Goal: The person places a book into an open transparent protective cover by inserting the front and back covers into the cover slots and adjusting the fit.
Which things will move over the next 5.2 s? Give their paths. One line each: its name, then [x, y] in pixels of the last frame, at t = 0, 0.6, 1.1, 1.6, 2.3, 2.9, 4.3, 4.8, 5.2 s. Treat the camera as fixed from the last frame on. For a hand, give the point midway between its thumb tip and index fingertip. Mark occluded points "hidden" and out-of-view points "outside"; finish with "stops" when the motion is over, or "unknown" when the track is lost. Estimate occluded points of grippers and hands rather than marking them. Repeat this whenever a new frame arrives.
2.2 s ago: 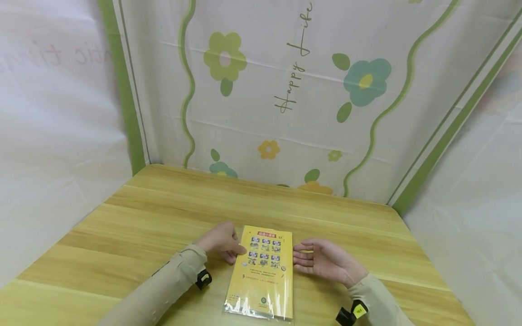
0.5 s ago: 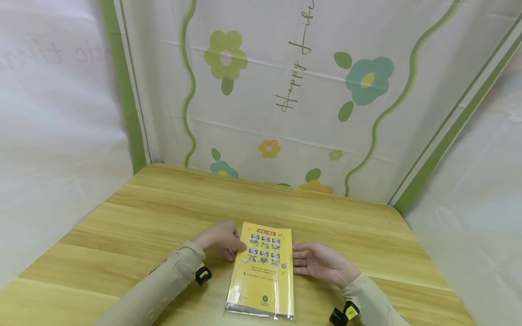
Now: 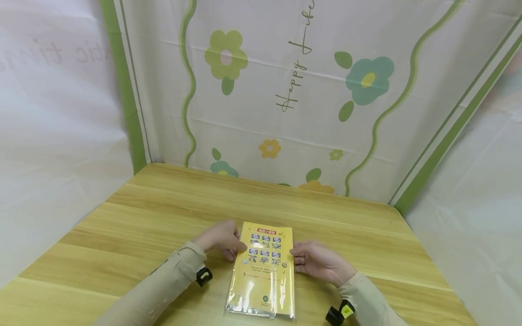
yellow book in clear plastic cover: [263, 269] [263, 270] [266, 268] [268, 263] [268, 262] [271, 257] [278, 249] stops
left hand: [241, 253] [242, 252] [245, 242] [253, 245] [252, 242] [254, 236] [252, 229] [257, 227] [258, 225]
right hand: [287, 251] [289, 253] [291, 253] [292, 248] [293, 247] [296, 242] [300, 231] [300, 235] [302, 230]

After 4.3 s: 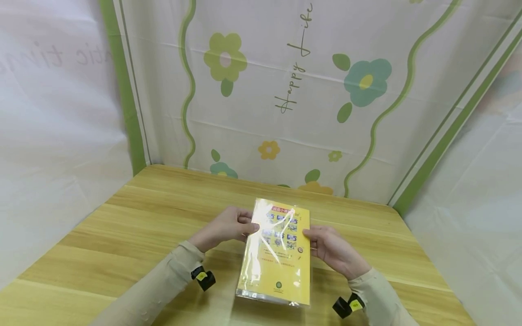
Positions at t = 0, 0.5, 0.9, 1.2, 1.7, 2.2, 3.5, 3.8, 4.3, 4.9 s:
yellow book in clear plastic cover: [277, 250] [273, 252] [275, 250] [275, 242] [276, 232] [271, 226] [272, 215] [279, 205] [286, 207] [288, 205]
left hand: [252, 230] [256, 228] [258, 226] [261, 221] [268, 231] [283, 249] [270, 229] [270, 221] [278, 218] [271, 211]
right hand: [299, 232] [299, 236] [301, 231] [303, 227] [303, 224] [297, 221] [298, 215] [296, 212] [296, 214] [301, 213]

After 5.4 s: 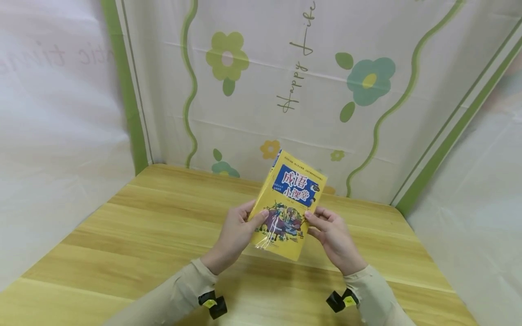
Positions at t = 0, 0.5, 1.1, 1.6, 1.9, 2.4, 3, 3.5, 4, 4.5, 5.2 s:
yellow book in clear plastic cover: [288, 204] [288, 209] [284, 217] [283, 221] [283, 221] [284, 221] [281, 224] [279, 225] [276, 227] stops
left hand: [270, 209] [269, 213] [262, 213] [261, 216] [261, 216] [262, 216] [259, 221] [256, 223] stops
right hand: [306, 212] [308, 215] [307, 219] [307, 222] [307, 222] [307, 222] [305, 224] [301, 225] [301, 226] [300, 228] [301, 231]

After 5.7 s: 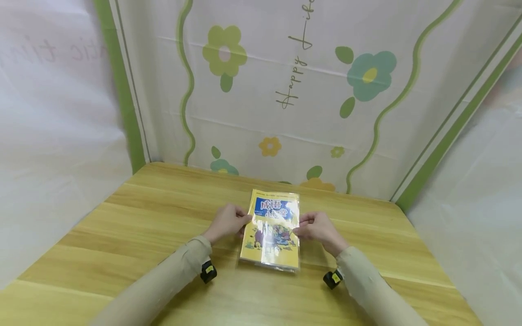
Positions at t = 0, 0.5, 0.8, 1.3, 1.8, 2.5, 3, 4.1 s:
right hand: [296, 230] [294, 234] [294, 236] [294, 238] [295, 238] [294, 238] [294, 236] [301, 217]

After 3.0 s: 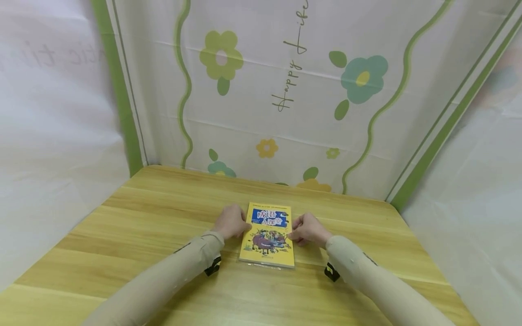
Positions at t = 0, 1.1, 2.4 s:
left hand: [247, 230] [241, 221] [240, 209]
right hand: [291, 236] [298, 217] [309, 215]

